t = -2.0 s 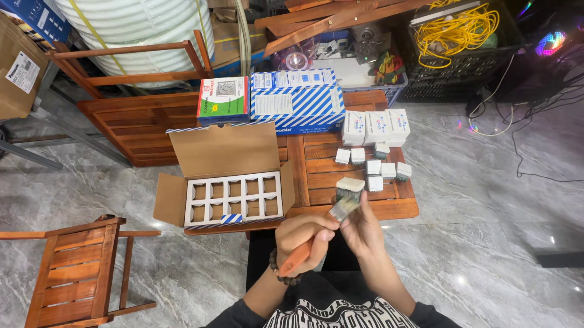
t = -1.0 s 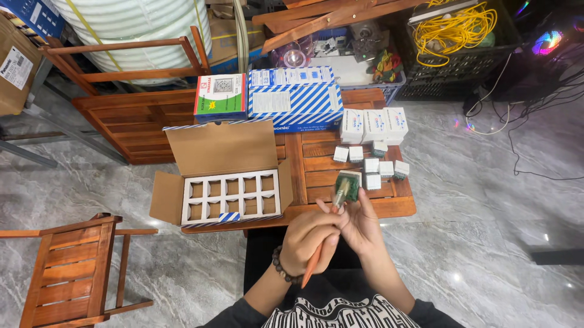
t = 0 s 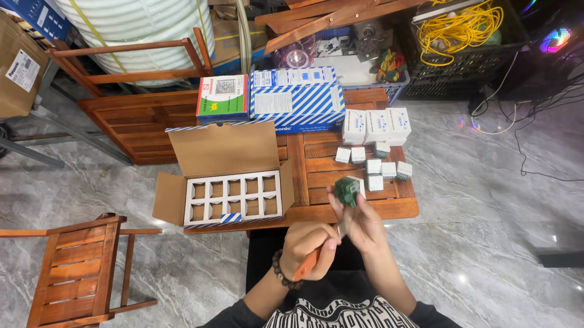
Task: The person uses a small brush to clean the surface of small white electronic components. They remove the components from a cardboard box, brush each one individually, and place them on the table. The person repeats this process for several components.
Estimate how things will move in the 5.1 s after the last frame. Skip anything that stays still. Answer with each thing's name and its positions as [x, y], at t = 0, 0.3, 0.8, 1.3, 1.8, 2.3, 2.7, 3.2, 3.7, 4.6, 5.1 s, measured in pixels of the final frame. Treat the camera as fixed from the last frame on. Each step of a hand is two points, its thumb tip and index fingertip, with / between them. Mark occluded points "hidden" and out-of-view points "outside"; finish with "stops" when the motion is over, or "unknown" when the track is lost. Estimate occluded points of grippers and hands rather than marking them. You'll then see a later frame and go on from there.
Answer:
orange-handled paintbrush: [324, 246] [323, 248] [329, 241] [323, 234] [317, 241] [306, 227] [299, 217] [299, 222] [304, 230] [300, 227] [306, 235]
cream switch module with green back: [349, 190] [358, 190] [355, 196] [349, 195] [351, 195] [347, 201] [343, 202] [344, 203] [346, 206] [346, 198] [351, 202]
left hand: [333, 237]/[334, 244] [335, 239]/[338, 245] [342, 239]/[336, 244] [332, 230]/[328, 238] [326, 243]/[332, 240] [311, 221]/[317, 230] [317, 202]/[302, 222] [303, 227]/[319, 219] [319, 225]/[326, 231] [303, 219]/[309, 230] [312, 219]/[315, 238]
right hand: [358, 194]/[342, 184] [365, 196]/[366, 177] [373, 190]/[357, 175] [364, 189]/[345, 185] [364, 184]/[336, 187] [357, 188]/[332, 193] [352, 188]/[330, 189] [354, 194]/[334, 190] [357, 192]/[329, 192] [358, 188]/[335, 189] [366, 188]/[343, 193]

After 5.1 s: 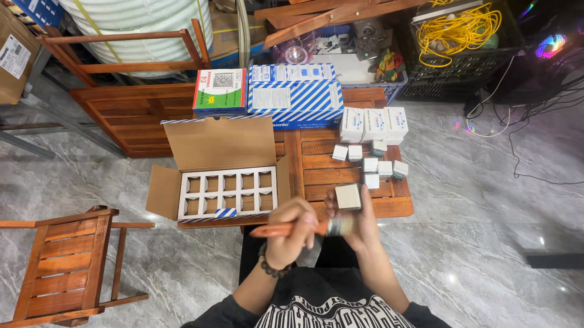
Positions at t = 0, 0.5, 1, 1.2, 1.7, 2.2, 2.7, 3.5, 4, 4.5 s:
orange-handled paintbrush: [303, 229] [311, 242] [315, 233] [304, 225] [318, 244] [314, 238] [323, 235] [305, 234] [302, 230] [314, 242]
cream switch module with green back: [348, 198] [345, 196] [351, 186] [350, 187] [348, 183] [345, 187] [344, 185] [348, 192] [348, 191] [356, 192]
left hand: [309, 213]/[311, 232] [325, 227]/[324, 248] [324, 230]/[323, 237] [313, 214]/[313, 220] [327, 234]/[325, 242] [322, 231]/[321, 237] [333, 231]/[330, 233] [312, 221]/[315, 234] [311, 222]/[314, 235] [325, 233]/[318, 246]
right hand: [362, 184]/[340, 189] [361, 185]/[333, 186] [368, 184]/[341, 185] [368, 184]/[342, 182] [363, 183]/[339, 181] [361, 184]/[332, 183] [358, 186]/[329, 186] [363, 190]/[334, 187] [364, 190]/[334, 185] [372, 196]/[338, 193]

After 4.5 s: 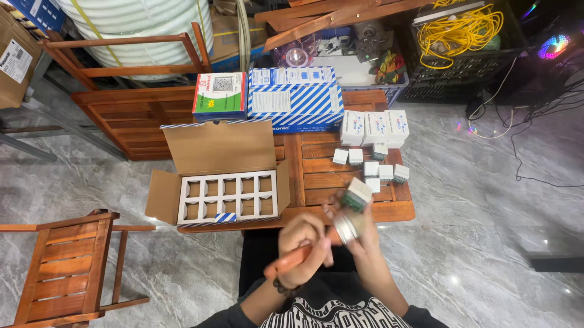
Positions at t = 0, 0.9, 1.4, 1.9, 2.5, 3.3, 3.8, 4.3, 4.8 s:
orange-handled paintbrush: [315, 247] [291, 223] [274, 216] [297, 221] [300, 226] [317, 232] [316, 225] stops
cream switch module with green back: [357, 195] [350, 196] [351, 192] [345, 203] [345, 208] [344, 209] [342, 216] [340, 213] [341, 219]
left hand: [326, 238]/[318, 251] [295, 212]/[291, 229] [260, 205]/[271, 222] [291, 210]/[305, 226] [301, 215]/[311, 226] [344, 238]/[334, 201] [342, 227]/[337, 196] [338, 224]/[332, 195] [339, 227]/[335, 200]
right hand: [374, 199]/[339, 196] [360, 202]/[351, 179] [362, 194]/[345, 183] [353, 194]/[331, 183] [352, 198]/[327, 189] [354, 202]/[337, 187] [354, 203]/[339, 194] [342, 225]/[341, 189] [350, 202]/[335, 202]

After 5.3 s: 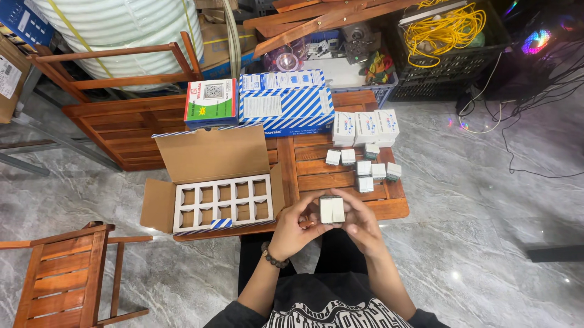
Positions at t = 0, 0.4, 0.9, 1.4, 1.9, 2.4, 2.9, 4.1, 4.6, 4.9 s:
left hand: [332, 225]/[323, 190] [322, 218]/[323, 192] [316, 202]/[322, 196] [325, 221]/[322, 192] [329, 224]/[325, 194] [321, 215]/[320, 194] [322, 213]/[321, 194] [332, 223]/[325, 197] [321, 208]/[321, 202] [334, 223]/[325, 198]
right hand: [345, 226]/[331, 187] [334, 223]/[331, 190] [318, 228]/[321, 199] [341, 205]/[328, 195] [338, 202]/[329, 195] [329, 221]/[329, 187] [326, 221]/[325, 190] [336, 199]/[330, 195] [323, 217]/[326, 196] [331, 207]/[328, 198]

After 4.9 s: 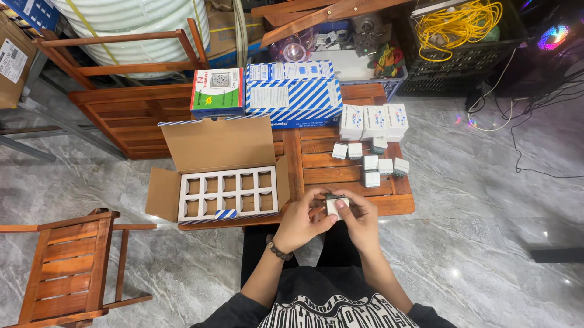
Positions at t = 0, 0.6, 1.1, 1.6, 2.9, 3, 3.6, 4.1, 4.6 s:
orange-handled paintbrush: [315, 211] [308, 202] [285, 203] [178, 177] [204, 186] [208, 191] [222, 204] [230, 215] [235, 217]
cream switch module with green back: [337, 207] [328, 203] [302, 198] [186, 183] hidden hidden [186, 189] stops
white switch module with green back: [371, 179] [371, 179] [371, 179] [371, 179] [371, 179] [371, 179] [371, 179] [365, 177] [335, 181]
left hand: [339, 216]/[331, 191] [322, 197]/[322, 187] [309, 206]/[298, 192] [192, 181]/[174, 178] [218, 183]/[203, 174] [225, 187]/[211, 177] [240, 199]/[231, 189] [212, 196]/[238, 193] [227, 208]/[248, 203]
right hand: [336, 200]/[333, 191] [326, 215]/[330, 184] [311, 230]/[314, 185] [310, 229]/[304, 201] [387, 184]/[391, 165] [388, 184]/[392, 164] [372, 192]/[371, 172] [358, 194]/[365, 165] [335, 198]/[340, 161]

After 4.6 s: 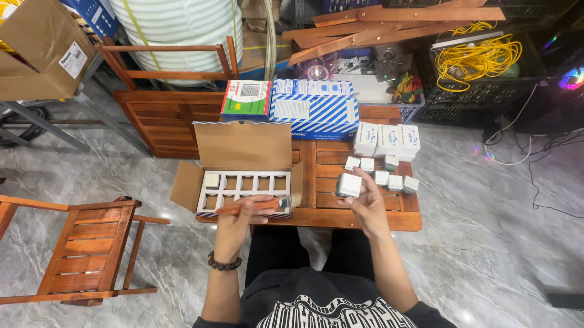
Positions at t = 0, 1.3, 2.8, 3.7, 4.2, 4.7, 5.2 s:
orange-handled paintbrush: [254, 207] [296, 219] [303, 214] [293, 193] [310, 198] [306, 199] [302, 199]
white switch module with green back: [349, 185] [328, 187] [353, 175] [349, 178] [353, 177] [353, 178] [346, 178]
left hand: [249, 197]/[267, 197] [312, 203]/[303, 218] [309, 212]/[325, 217] [300, 188]/[309, 192] [320, 195]/[325, 198] [317, 194]/[322, 205] [307, 191]/[315, 195]
right hand: [346, 201]/[354, 169] [324, 203]/[337, 171] [364, 185]/[351, 170] [364, 186]/[341, 181] [369, 182]/[340, 184] [371, 179]/[341, 184] [362, 183]/[338, 185]

